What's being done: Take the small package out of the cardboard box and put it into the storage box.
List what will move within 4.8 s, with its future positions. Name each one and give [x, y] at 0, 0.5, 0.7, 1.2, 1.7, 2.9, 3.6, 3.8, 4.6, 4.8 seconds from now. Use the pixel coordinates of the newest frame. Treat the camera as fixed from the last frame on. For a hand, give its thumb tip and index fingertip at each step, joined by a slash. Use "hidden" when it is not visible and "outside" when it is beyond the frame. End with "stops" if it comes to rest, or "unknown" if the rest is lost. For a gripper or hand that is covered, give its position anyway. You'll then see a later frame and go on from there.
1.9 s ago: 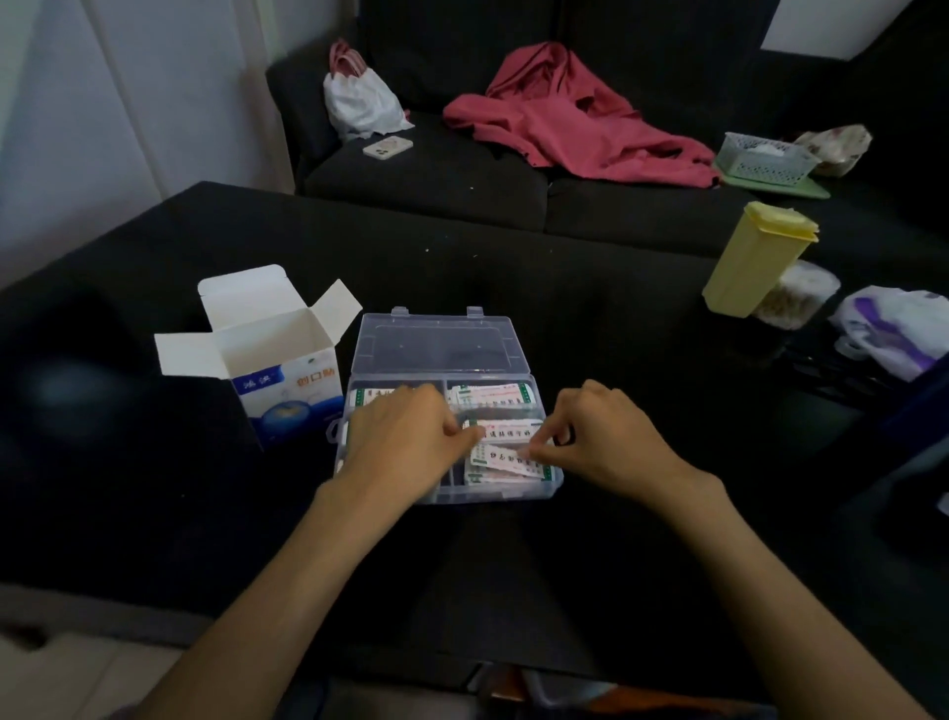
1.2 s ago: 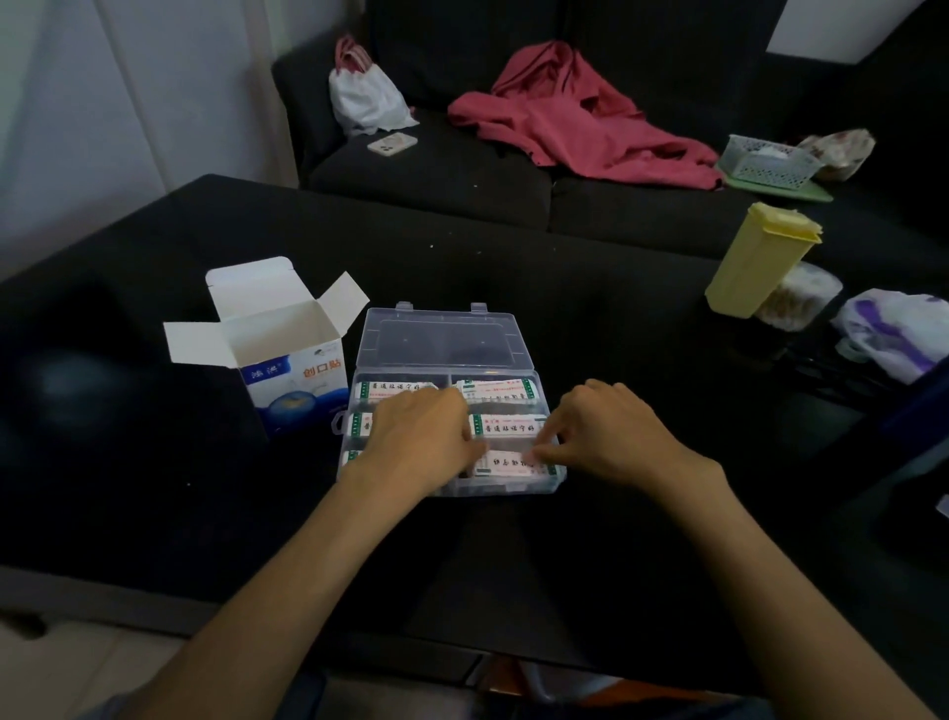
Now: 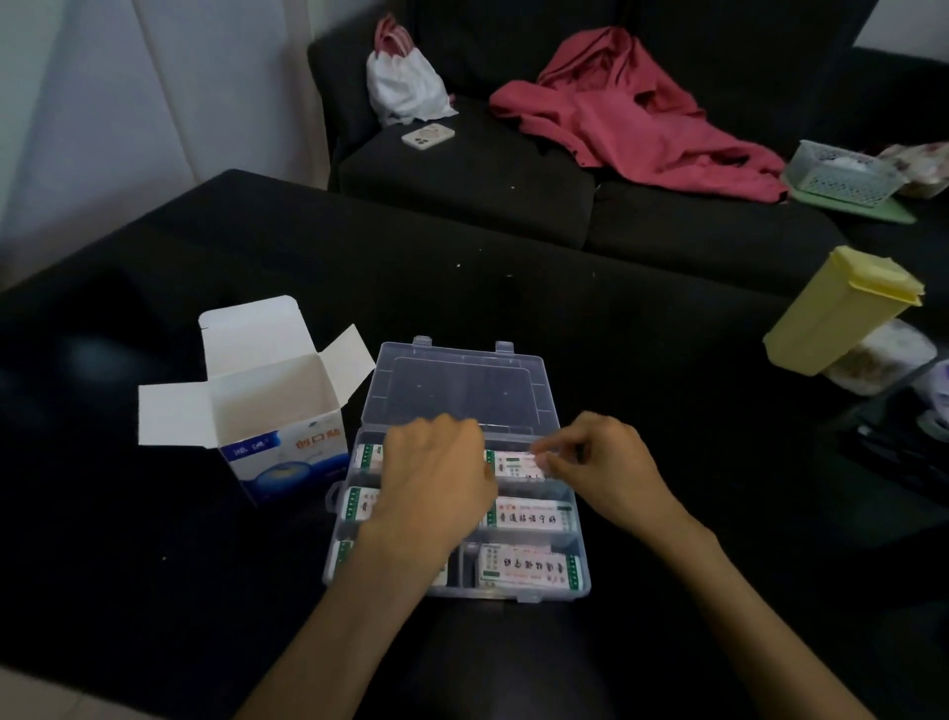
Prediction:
left hand: [490, 442]/[473, 460] [495, 465]/[500, 451] [479, 467]/[488, 447] [480, 469]/[484, 445] [469, 461]/[476, 452] [474, 475]/[472, 469] [496, 476]/[488, 470] [494, 443]/[469, 467] [494, 440]/[481, 442] [494, 441]/[485, 444]
right hand: [535, 456]/[528, 443] [553, 457]/[565, 436] [540, 461]/[545, 447] [513, 462]/[512, 432] [500, 459]/[483, 444] [500, 449]/[484, 427] [523, 453]/[513, 452] [523, 455]/[512, 454] [520, 456]/[512, 451] [530, 463]/[527, 455]

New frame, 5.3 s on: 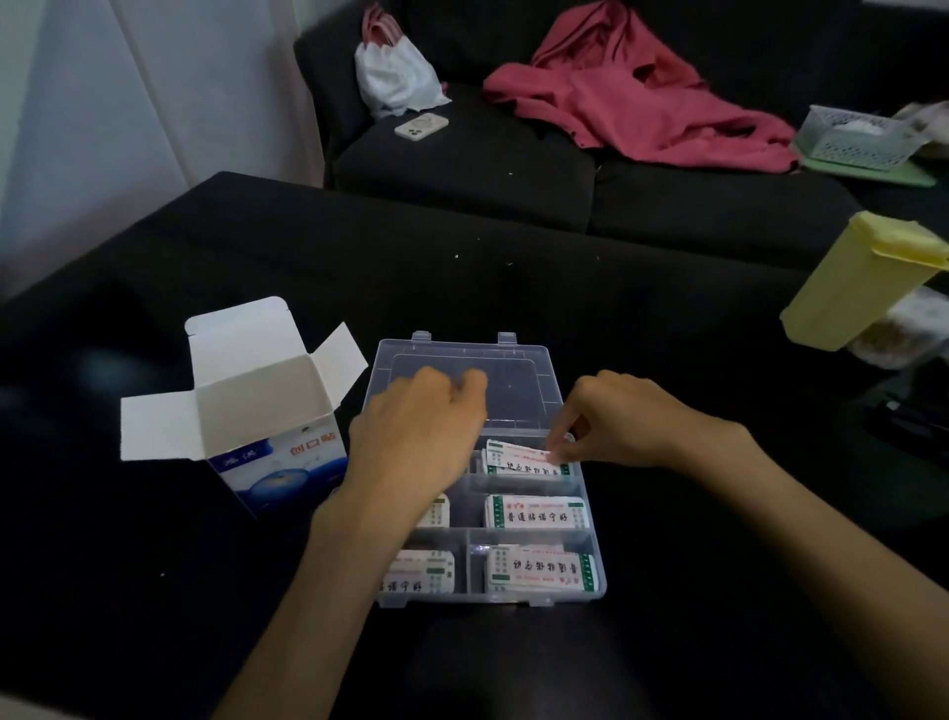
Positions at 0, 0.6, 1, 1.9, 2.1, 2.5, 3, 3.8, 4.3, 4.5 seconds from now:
blue and white cardboard box: [268, 430] [268, 430] [268, 430] [268, 430] [268, 430] [268, 430] [183, 404] [217, 398] [260, 410] [290, 416]
small bunch of bandage packets: hidden hidden hidden hidden hidden hidden [202, 443] [228, 435] [277, 453] [282, 445]
left hand: [468, 369]/[476, 419] [497, 443]/[487, 458] [497, 440]/[481, 456] [500, 441]/[480, 456] [443, 355]/[436, 400] [187, 353]/[72, 276] [133, 381]/[133, 343] [197, 387]/[179, 371] [241, 392]/[238, 399] [239, 372]/[255, 422]
right hand: [545, 453]/[541, 444] [533, 456]/[527, 447] [562, 441]/[550, 435] [555, 454]/[552, 441] [564, 421]/[557, 411] [371, 403]/[341, 355] [249, 453]/[251, 431] [257, 442]/[207, 406] [279, 448]/[273, 450] [301, 460]/[299, 463]

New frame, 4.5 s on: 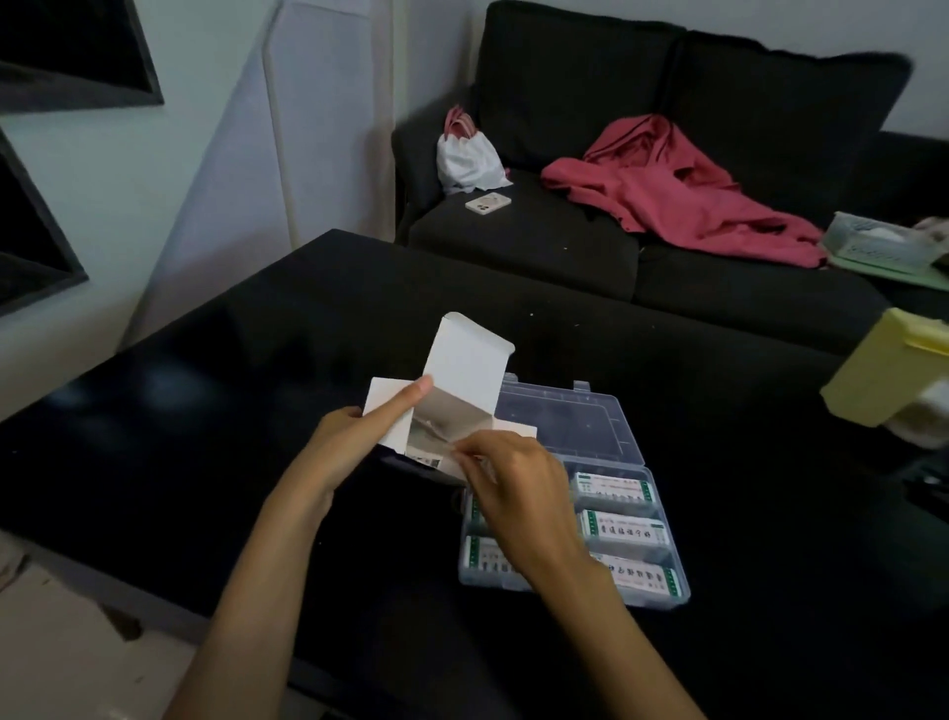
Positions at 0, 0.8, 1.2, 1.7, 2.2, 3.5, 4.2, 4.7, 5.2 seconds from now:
blue and white cardboard box: [445, 422] [424, 429] stops
small bunch of bandage packets: [442, 442] [585, 465] [605, 510] [620, 521] [593, 485] [597, 476] [594, 478] [575, 475] [563, 463]
white and green bandage packet: hidden hidden hidden hidden [645, 521] [633, 543] [633, 543] [633, 543] hidden
white and green bandage packet: hidden hidden hidden hidden hidden [617, 505] [620, 517] [632, 502] [637, 533]
left hand: [430, 381]/[415, 424] [520, 409]/[543, 463] [597, 527]/[605, 492] [614, 518]/[624, 500] [568, 486]/[577, 461] [599, 507]/[600, 456] [605, 488]/[599, 455] [578, 495]/[586, 475] [558, 474]/[558, 452]
right hand: [457, 455]/[453, 458] [621, 496]/[608, 460] [660, 497]/[654, 451] [651, 526]/[648, 486] [674, 514]/[667, 497] [644, 505]/[641, 491] [634, 502]/[636, 491] [654, 495]/[640, 484] [650, 530]/[647, 516]

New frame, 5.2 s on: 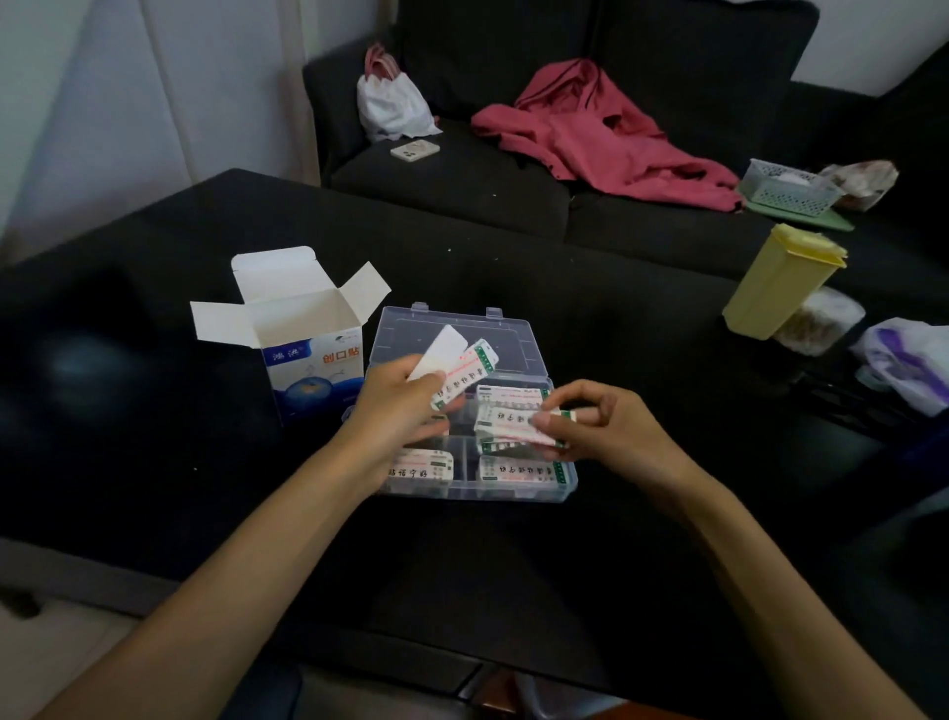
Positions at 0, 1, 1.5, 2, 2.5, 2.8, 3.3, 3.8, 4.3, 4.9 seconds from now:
small bunch of bandage packets: [452, 367] [500, 390] [504, 388] [562, 369] [553, 373] [609, 373] [595, 400] [508, 446] [507, 467] [521, 466]
white and green bandage packet: hidden hidden [490, 370] [499, 377] [508, 383] [519, 442] [530, 469] [516, 474] hidden hidden
left hand: [444, 376]/[449, 358] [491, 397]/[509, 394] [487, 380]/[509, 384] [481, 383]/[513, 329] [501, 386]/[513, 353] [508, 437]/[521, 403] [522, 451]/[527, 437] [455, 362]/[453, 415] [481, 416]/[457, 456] [510, 421]/[481, 456]
right hand: [533, 419]/[533, 409] [528, 384]/[518, 385] [530, 370]/[525, 371] [566, 366]/[549, 365] [549, 371]/[546, 367] [608, 366]/[602, 357] [592, 391]/[579, 373] [511, 441]/[505, 431] [507, 455]/[501, 448] [526, 452]/[522, 443]

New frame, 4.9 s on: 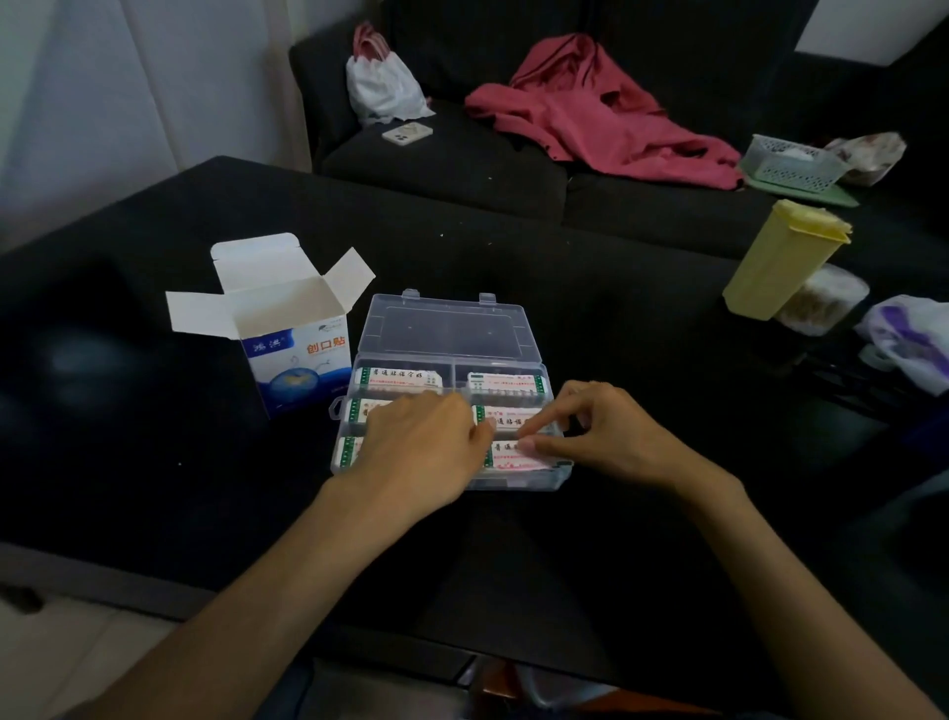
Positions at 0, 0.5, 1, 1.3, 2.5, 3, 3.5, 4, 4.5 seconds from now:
left hand: [501, 409]/[470, 446] [476, 410]/[453, 438] [492, 421]/[471, 425] [490, 439]/[481, 428] [507, 443]/[479, 421] [496, 438]/[476, 423] [478, 383]/[452, 424] [493, 432]/[476, 432] [484, 430]/[473, 434]
right hand: [518, 441]/[513, 432] [525, 452]/[516, 432] [520, 455]/[519, 425] [510, 438]/[505, 423] [531, 457]/[524, 422] [521, 443]/[515, 434] [546, 437]/[564, 436] [522, 445]/[519, 429] [521, 448]/[511, 441]

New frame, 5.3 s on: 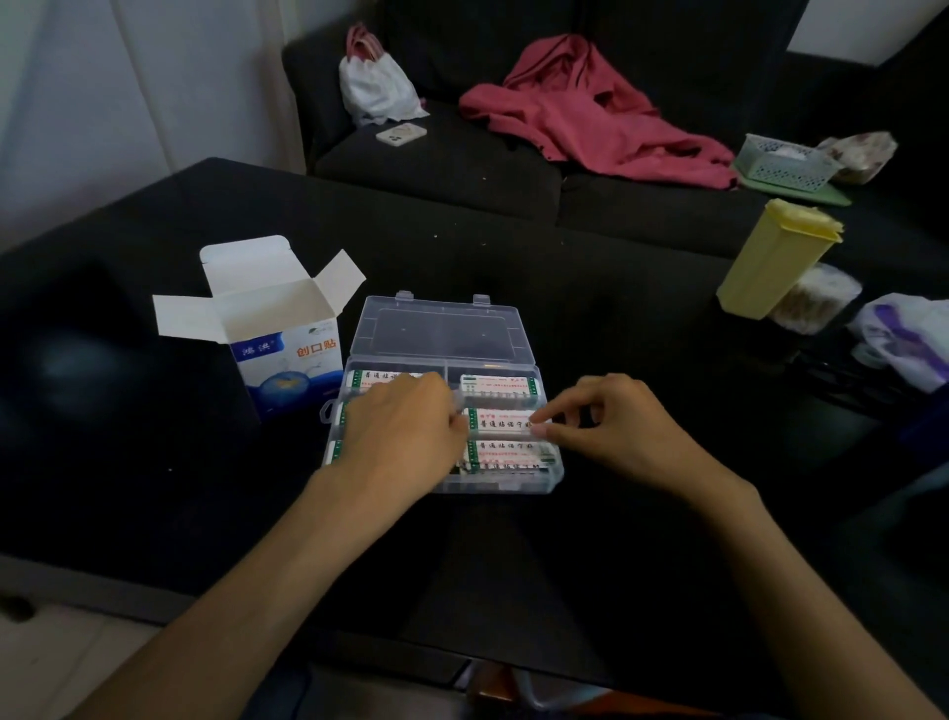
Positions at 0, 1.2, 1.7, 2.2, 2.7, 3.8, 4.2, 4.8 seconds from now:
small bunch of bandage packets: [501, 454] [498, 457] [499, 461] [504, 466] [492, 465] [491, 461] [495, 443] [510, 428]
left hand: [467, 404]/[454, 433] [487, 450]/[483, 430] [491, 451]/[485, 432] [499, 453]/[490, 432] [474, 442]/[473, 433] [467, 448]/[473, 433] [486, 434]/[482, 412] [490, 416]/[498, 400]
right hand: [528, 427]/[526, 418] [518, 455]/[510, 441] [504, 453]/[514, 440] [508, 459]/[517, 441] [504, 457]/[500, 438] [503, 452]/[495, 427] [503, 435]/[498, 423] [511, 444]/[501, 399]

